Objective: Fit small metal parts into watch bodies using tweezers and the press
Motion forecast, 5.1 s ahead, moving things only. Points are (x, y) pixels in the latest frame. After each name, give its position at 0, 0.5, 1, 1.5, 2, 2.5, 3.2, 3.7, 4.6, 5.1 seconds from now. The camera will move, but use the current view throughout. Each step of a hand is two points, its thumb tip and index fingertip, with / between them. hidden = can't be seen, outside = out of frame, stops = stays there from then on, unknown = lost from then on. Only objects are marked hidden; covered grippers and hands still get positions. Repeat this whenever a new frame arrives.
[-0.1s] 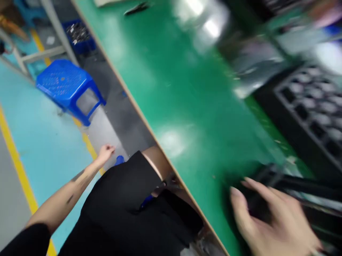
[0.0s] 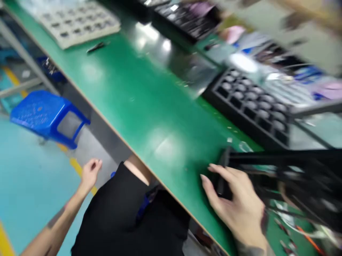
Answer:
black tweezers: hidden hidden (253, 178) (246, 177) hidden hidden (230, 159) (232, 155) (236, 161) (240, 184)
left hand: (106, 158)/(101, 170) (264, 181)/(249, 176) (252, 168)/(243, 174) (238, 166)/(237, 176) (229, 145)/(223, 152) (230, 145)/(212, 146) (227, 152)/(219, 155) (230, 154)/(228, 160) (255, 158)/(230, 162) (252, 185)/(229, 179)
right hand: (207, 176)/(211, 165) (256, 190)/(260, 177) unknown

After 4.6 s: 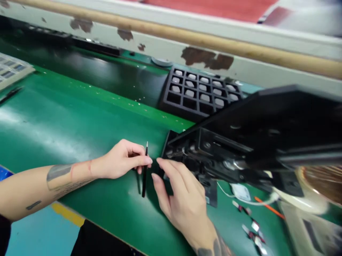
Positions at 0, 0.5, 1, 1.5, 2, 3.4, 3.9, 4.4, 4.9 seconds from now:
black tweezers: (145, 171) (146, 199) (177, 180) (166, 176) (164, 176) (162, 174) stops
left hand: (155, 162)/(145, 171) (160, 192)/(144, 193) (158, 175)/(148, 182) (154, 165)/(146, 176) (154, 162)/(149, 166) (154, 168)/(153, 172) stops
right hand: (155, 175)/(154, 162) (155, 175)/(151, 175) (174, 175)/(164, 175) (160, 174)/(153, 163) (162, 176)/(158, 169) (163, 175)/(157, 167) (164, 175)/(158, 166) stops

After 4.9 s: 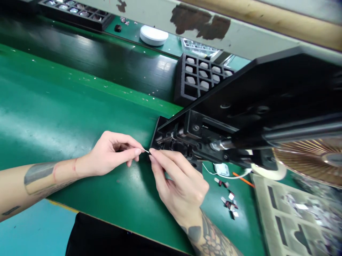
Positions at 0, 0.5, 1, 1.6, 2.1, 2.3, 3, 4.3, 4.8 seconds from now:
left hand: (143, 152)/(144, 155) (143, 153)/(144, 158) (143, 153)/(144, 157) (141, 148)/(144, 142) (140, 148)/(136, 146) (141, 148)/(136, 147) (141, 149)/(137, 148) (141, 144)/(145, 141) (143, 150)/(145, 154)

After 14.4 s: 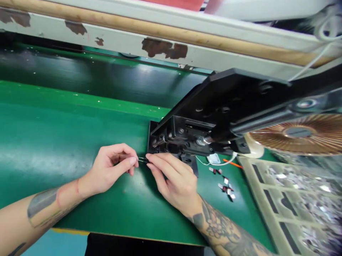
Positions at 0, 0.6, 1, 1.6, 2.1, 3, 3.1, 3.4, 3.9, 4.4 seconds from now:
black tweezers: (149, 161) (151, 162) (148, 163) (148, 162) (150, 162) (150, 162) (151, 162) (150, 161) (151, 160) (159, 178)
left hand: (139, 160)/(137, 164) (140, 161)/(139, 165) (139, 161)/(140, 164) (139, 159)/(139, 165) (139, 159)/(140, 164) (139, 160)/(140, 165) (139, 160)/(140, 165) (139, 160)/(140, 165) (137, 159)/(132, 170) (135, 160)/(137, 159)
right hand: (150, 164)/(145, 159) (153, 164)/(146, 159) (150, 164)/(144, 159) (149, 164)/(146, 159) (151, 165)/(147, 159) (151, 165)/(146, 160) (152, 165)/(147, 160) (150, 164)/(145, 159) (153, 164)/(147, 158) (159, 176)/(152, 171)

